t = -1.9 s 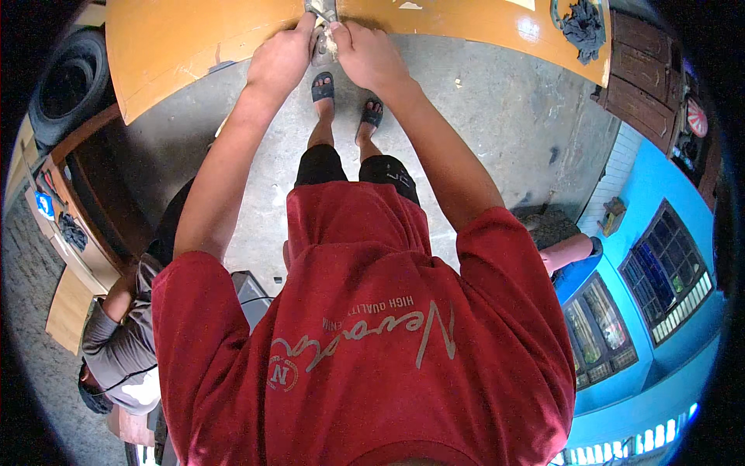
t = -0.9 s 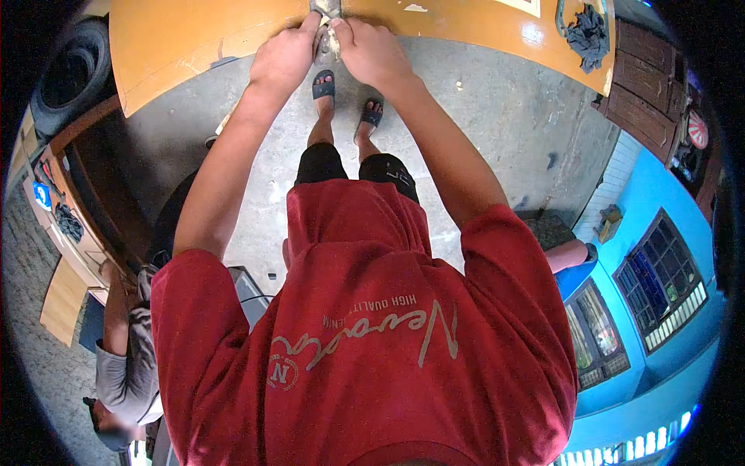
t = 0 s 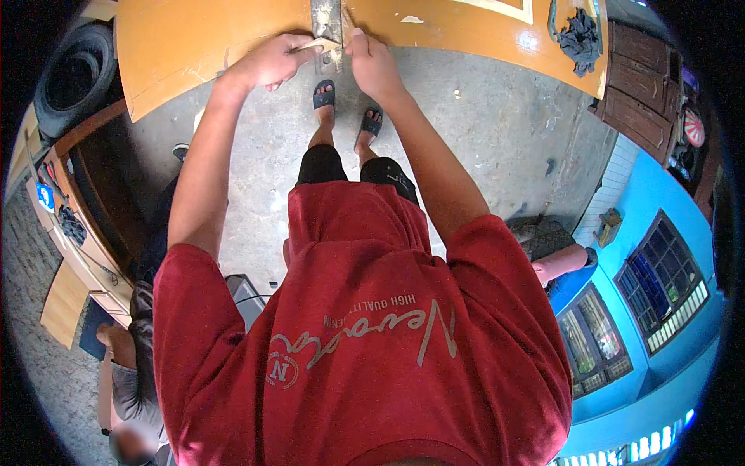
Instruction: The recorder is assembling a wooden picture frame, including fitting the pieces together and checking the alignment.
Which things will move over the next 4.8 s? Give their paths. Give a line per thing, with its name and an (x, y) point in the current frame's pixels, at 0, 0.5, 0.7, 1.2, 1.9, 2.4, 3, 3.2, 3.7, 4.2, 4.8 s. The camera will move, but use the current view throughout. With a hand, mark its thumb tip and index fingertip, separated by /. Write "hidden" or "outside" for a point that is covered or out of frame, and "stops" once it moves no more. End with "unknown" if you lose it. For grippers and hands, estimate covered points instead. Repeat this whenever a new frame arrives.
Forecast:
red utility knife: (350, 23) (351, 40) (369, 42) (490, 29) outside outside outside outside stops
long mitered wooden strip: (305, 47) (297, 37) (306, 50) outside outside outside outside outside outside stops
left hand: (323, 37)/(311, 45) (321, 42)/(290, 58) (327, 55)/(320, 57) outside outside outside outside outside outside outside outside
right hand: (357, 32)/(350, 47) (357, 48)/(350, 71) (367, 54)/(360, 70) (458, 27)/(472, 21) outside outside outside outside stops

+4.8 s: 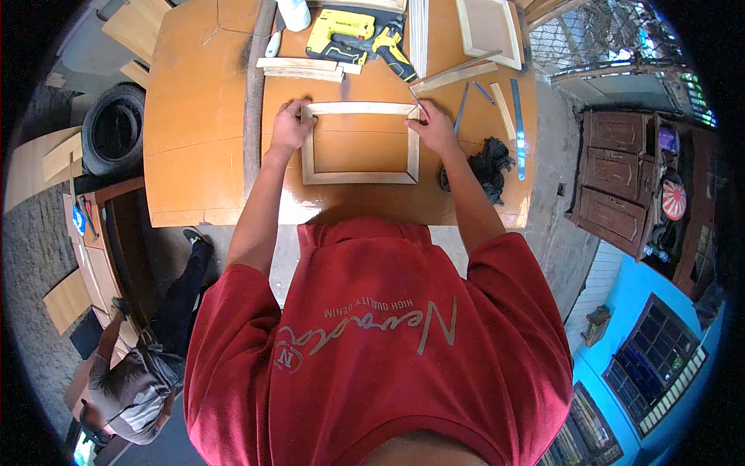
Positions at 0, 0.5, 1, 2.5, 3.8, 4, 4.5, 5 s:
red utility knife: (421, 111) (421, 110) (423, 110) (423, 112) (426, 112) (431, 136) (422, 180) (423, 178)
left hand: (315, 120)/(308, 101) (312, 121)/(306, 101) (310, 122)/(303, 102) (311, 121)/(301, 104) (310, 122)/(297, 103) (305, 140)/(289, 124) (310, 191)/(296, 176) (306, 186)/(301, 182)
right hand: (406, 123)/(417, 105) (406, 121)/(417, 103) (407, 121)/(418, 105) (407, 123)/(417, 107) (408, 122)/(420, 107) (412, 142)/(426, 129) (412, 188)/(422, 171) (413, 184)/(421, 177)

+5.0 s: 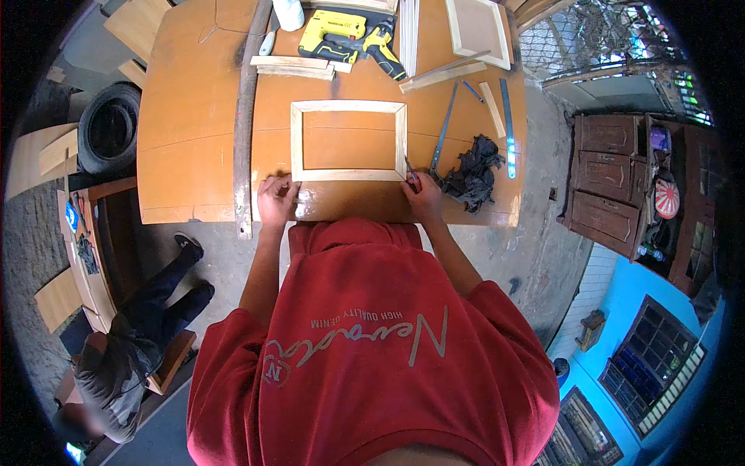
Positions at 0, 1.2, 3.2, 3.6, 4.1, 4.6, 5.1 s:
red utility knife: (413, 177) (411, 172) (428, 226) (385, 285) (356, 279) (350, 284) (372, 285)
left hand: (296, 184)/(291, 180) (297, 183)/(292, 176) (292, 194)/(283, 176) (290, 256)/(289, 244) (341, 276)/(349, 271) (349, 280)/(356, 282) (348, 278)/(358, 273)
right hand: (402, 183)/(411, 176) (404, 183)/(409, 162) (423, 230)/(423, 229) (381, 284)/(382, 283) (347, 282)/(358, 272) (346, 291)/(354, 284) (367, 290)/(374, 282)

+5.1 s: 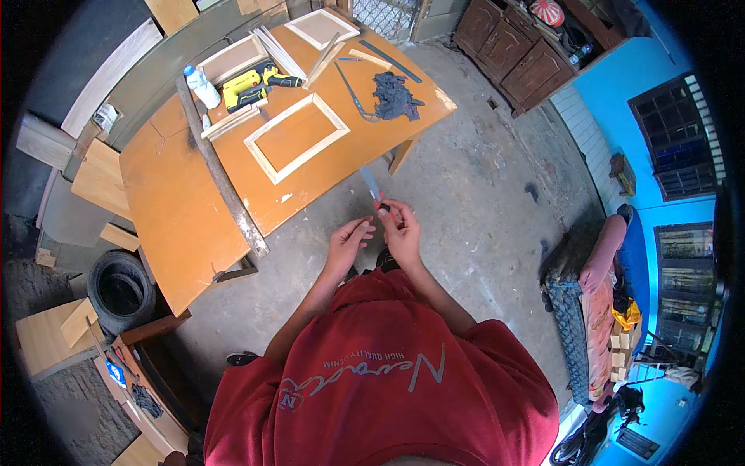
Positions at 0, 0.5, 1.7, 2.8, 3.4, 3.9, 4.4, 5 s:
red utility knife: (378, 199) (381, 133) (342, 25) (300, 56) stops
left hand: (363, 223)/(371, 220) (328, 199)/(337, 199) (347, 32)/(349, 30) (272, 241)/(276, 242) (275, 219)/(276, 221) (281, 196)/(267, 195) stops
right hand: (382, 213)/(381, 203) (387, 146)/(385, 140) (346, 43)/(353, 37) (297, 66)/(307, 61) (319, 53)/(325, 50) (359, 108)/(361, 104) (357, 106)/(360, 101) (352, 115)/(355, 110)

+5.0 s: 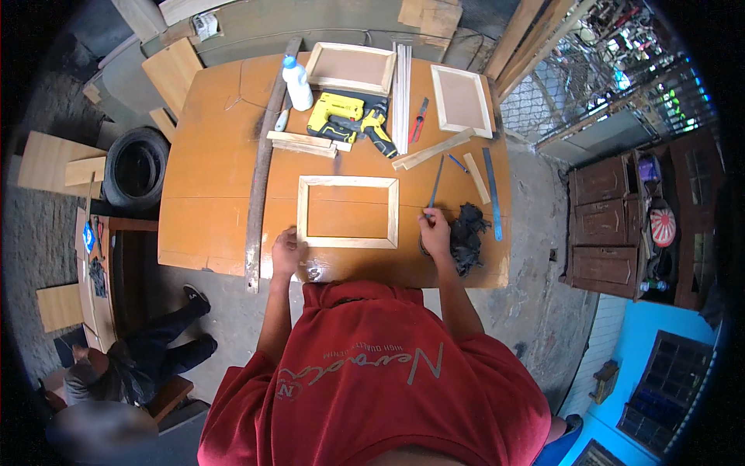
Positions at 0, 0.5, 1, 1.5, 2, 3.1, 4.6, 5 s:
wooden picture frame with backing: (350, 68) (350, 68) (350, 68) (350, 68) (348, 68) (449, 65) (376, 68) (357, 79)
tan backing board: hidden hidden hidden hidden hidden (349, 69) (275, 58) (232, 218)
left hand: (305, 244)/(296, 231) (305, 242)/(296, 232) (277, 242)/(277, 235) (258, 246)/(258, 241) (303, 168)/(302, 160) (367, 97)/(367, 73) (212, 83)/(222, 76) (193, 234)/(201, 222)
right hand: (419, 218)/(425, 213) (404, 231)/(410, 225) (386, 203)/(394, 197) (388, 94)/(403, 97) (380, 93)/(393, 101) (458, 117)/(460, 118) (397, 93)/(403, 94) (400, 197)/(403, 191)

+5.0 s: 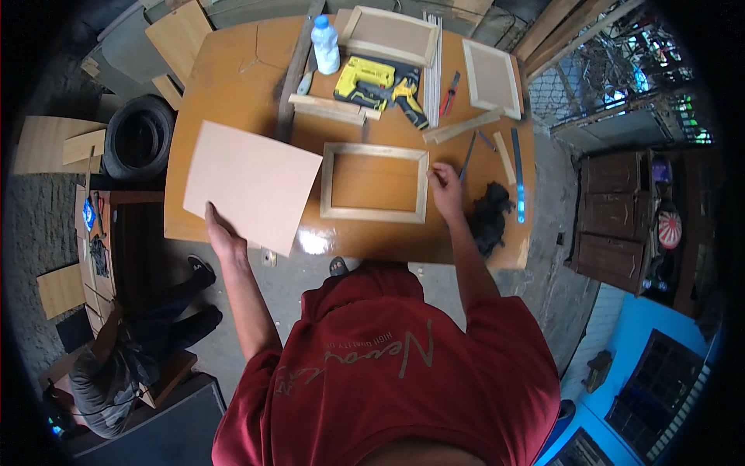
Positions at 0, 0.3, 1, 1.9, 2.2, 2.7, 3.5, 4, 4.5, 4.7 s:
long mitered wooden strip: (371, 216) (371, 216) (365, 214) (370, 248) (374, 243) (362, 247) (355, 248) (358, 250) (371, 250) (374, 251)
tan backing board: (251, 185) (291, 242) (343, 248) (368, 205) (361, 206) (356, 211) (354, 211) (357, 213) (372, 213) (376, 212)
left hand: (207, 203)/(216, 189) (255, 261)/(262, 251) (315, 269)/(316, 267) (342, 238)/(348, 242) (335, 244)/(324, 249) (319, 252)/(307, 241) (309, 251)/(304, 246) (309, 252)/(304, 247) (320, 249)/(317, 247) (323, 248)/(319, 246)
right hand: (429, 172)/(432, 166) (407, 227)/(423, 213) (403, 217)/(397, 203) (407, 252)/(403, 235) (420, 244)/(421, 230) (411, 243)/(409, 232) (405, 247)/(406, 239) (411, 250)/(413, 245) (422, 252)/(424, 247) (424, 253)/(426, 249)

